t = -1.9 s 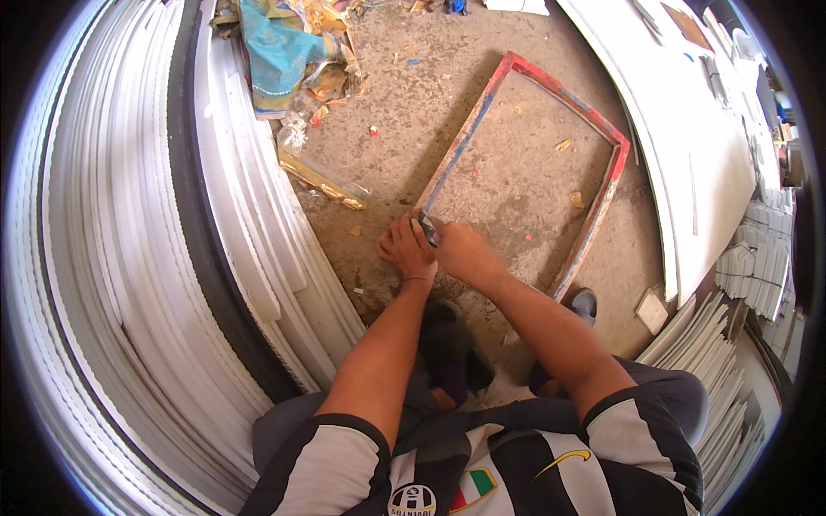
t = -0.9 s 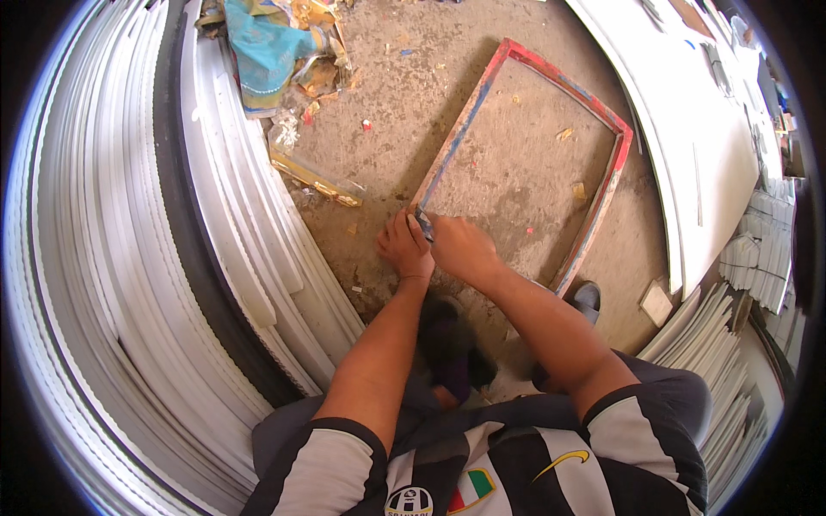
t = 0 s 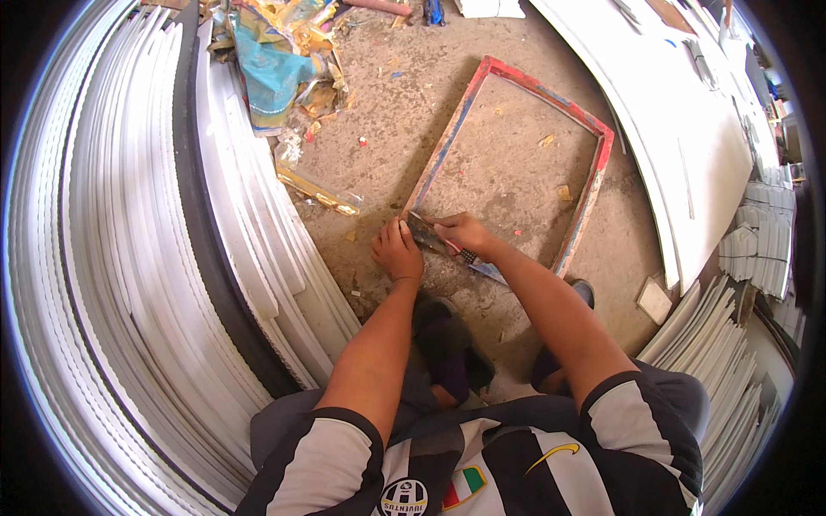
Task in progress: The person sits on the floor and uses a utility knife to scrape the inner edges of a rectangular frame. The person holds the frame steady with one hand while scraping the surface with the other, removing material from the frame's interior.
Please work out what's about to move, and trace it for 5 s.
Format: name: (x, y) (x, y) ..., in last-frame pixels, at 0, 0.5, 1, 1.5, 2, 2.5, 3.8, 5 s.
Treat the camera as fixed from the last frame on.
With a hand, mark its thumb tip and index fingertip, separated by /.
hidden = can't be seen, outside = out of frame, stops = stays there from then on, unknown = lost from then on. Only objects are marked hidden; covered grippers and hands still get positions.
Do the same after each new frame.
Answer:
red and black utility knife: (447, 243) (428, 234) (440, 248) (434, 239) (427, 239) (426, 237) (545, 189) (596, 178)
left hand: (404, 226)/(396, 218) (408, 227)/(400, 219) (406, 225)/(399, 216) (406, 231)/(391, 226) (405, 231)/(394, 225) (406, 231)/(395, 224) (431, 205)/(393, 204) (401, 186)/(378, 169)
right hand: (437, 233)/(430, 224) (433, 239)/(431, 231) (433, 229)/(423, 224) (439, 244)/(433, 226) (434, 246)/(429, 231) (428, 245)/(425, 231) (527, 197)/(536, 182) (592, 181)/(601, 186)

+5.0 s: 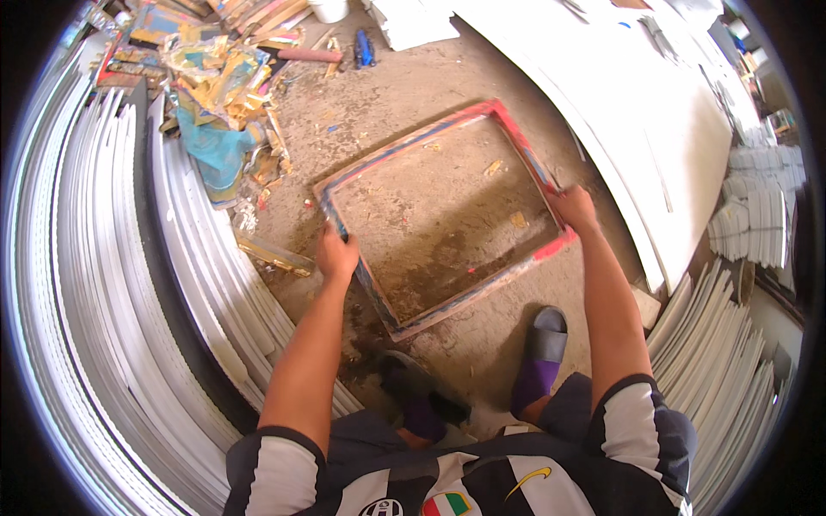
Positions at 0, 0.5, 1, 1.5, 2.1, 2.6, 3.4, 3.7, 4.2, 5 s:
red and blue rectangular wooden frame: (443, 213) (469, 217) (477, 217) (478, 214) (479, 214) (478, 212) stops
red and black utility knife: (556, 192) (563, 188) (401, 177) (391, 171) (390, 173) (391, 170) (402, 191) (404, 189) (400, 174) (397, 180)
left hand: (354, 237)/(331, 223) (374, 208)/(355, 185) (379, 191)/(367, 174) (383, 196)/(370, 179) stops
right hand: (552, 197)/(563, 199) (564, 202)/(565, 193) (404, 190)/(396, 166) (389, 183)/(390, 165) (386, 189)/(391, 168) (388, 186)/(391, 166) (397, 183)/(391, 172) (402, 181)/(394, 175) (409, 183)/(399, 169) (405, 194)/(394, 176)

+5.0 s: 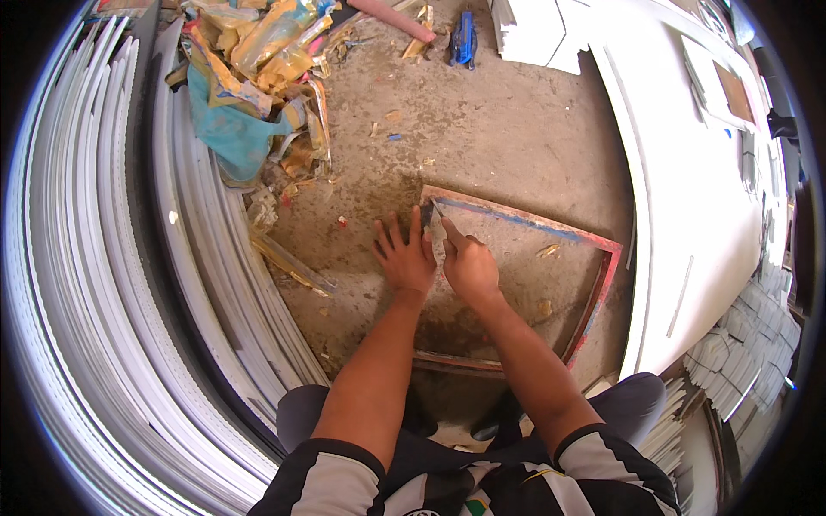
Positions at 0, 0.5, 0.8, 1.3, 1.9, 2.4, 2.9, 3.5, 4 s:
red and black utility knife: (448, 226) (446, 227) (445, 230) (459, 246) (456, 230) (452, 226) (453, 222) (450, 232) (456, 225)
right hand: (452, 247)/(446, 218) (448, 248)/(447, 219) (447, 239)/(444, 217) (456, 237)/(449, 216) (464, 244)/(454, 223) (468, 248)/(454, 221) (473, 245)/(453, 216) (458, 254)/(449, 223) (463, 239)/(450, 219)

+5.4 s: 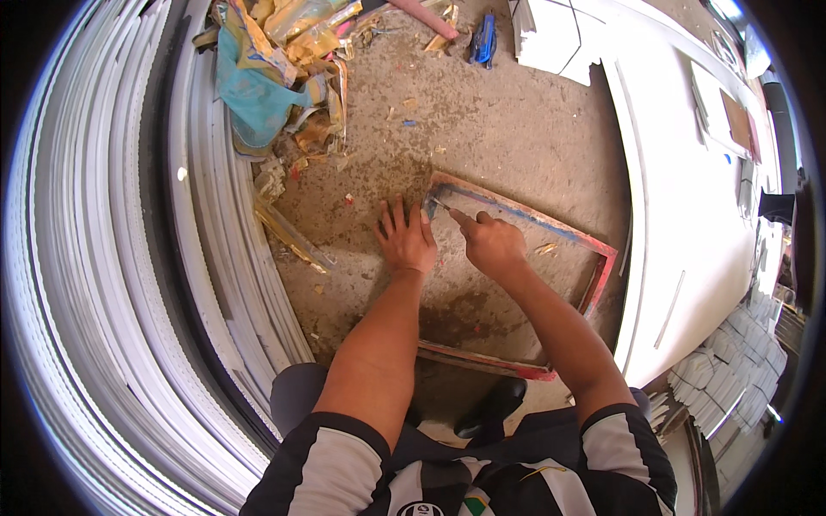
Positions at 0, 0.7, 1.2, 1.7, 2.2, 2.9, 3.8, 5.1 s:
red and black utility knife: (457, 217) (456, 217) (450, 225) (460, 240) (458, 229) (454, 229) (457, 227) (465, 253)
right hand: (475, 237)/(457, 212) (472, 240)/(456, 211) (454, 242)/(445, 216) (456, 233)/(447, 215) (465, 243)/(456, 225) (468, 254)/(454, 226) (475, 248)/(457, 224) (458, 243)/(452, 227)

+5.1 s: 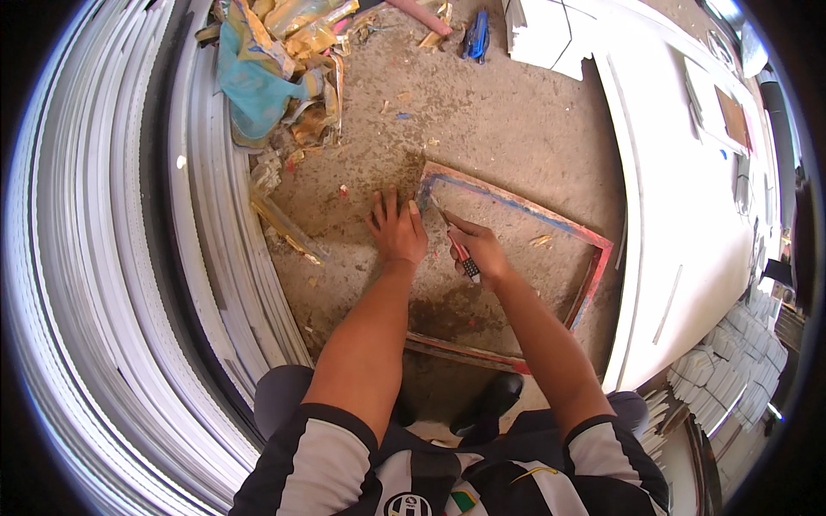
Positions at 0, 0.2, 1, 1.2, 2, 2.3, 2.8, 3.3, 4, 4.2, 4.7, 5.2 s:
red and black utility knife: (457, 244) (449, 230) (440, 222) (437, 220) (436, 222) (440, 221) (437, 221) (437, 226) (433, 228) (436, 232) (439, 226) (443, 220)
left hand: (413, 206)/(405, 200) (406, 204)/(402, 192) (411, 230)/(402, 213) stops
right hand: (450, 233)/(444, 219) (447, 238)/(448, 217) (447, 238)/(438, 215) (452, 243)/(438, 214) (449, 243)/(435, 215) (452, 241)/(439, 216) (449, 246)/(439, 216) (439, 241)/(434, 219) (442, 250)/(432, 221) (437, 245)/(430, 220) (441, 237)/(432, 215) (445, 227)/(437, 205)

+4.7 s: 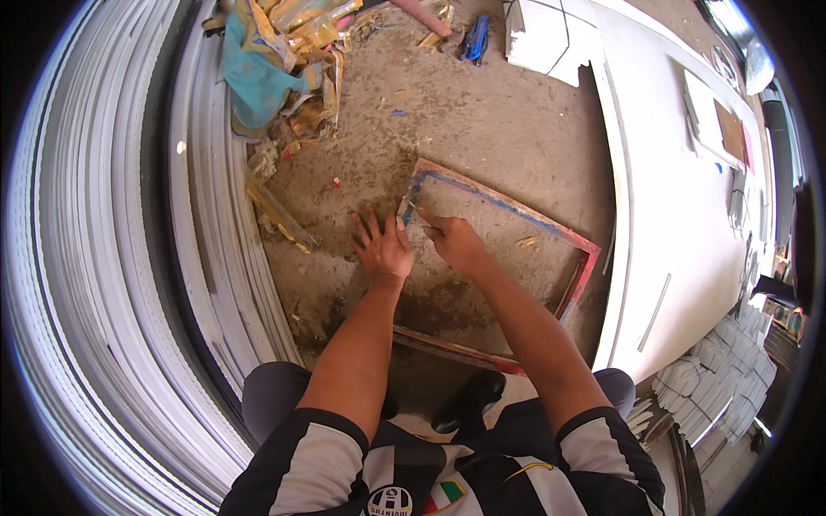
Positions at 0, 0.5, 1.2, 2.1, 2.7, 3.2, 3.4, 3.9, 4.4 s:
left hand: (399, 224)/(388, 210) (399, 224)/(387, 208) (400, 223)/(389, 208) (399, 225)/(389, 209) (394, 224)/(384, 209) (384, 217)/(377, 202) (385, 228)/(378, 211) (388, 234)/(382, 218) (388, 236)/(380, 222)

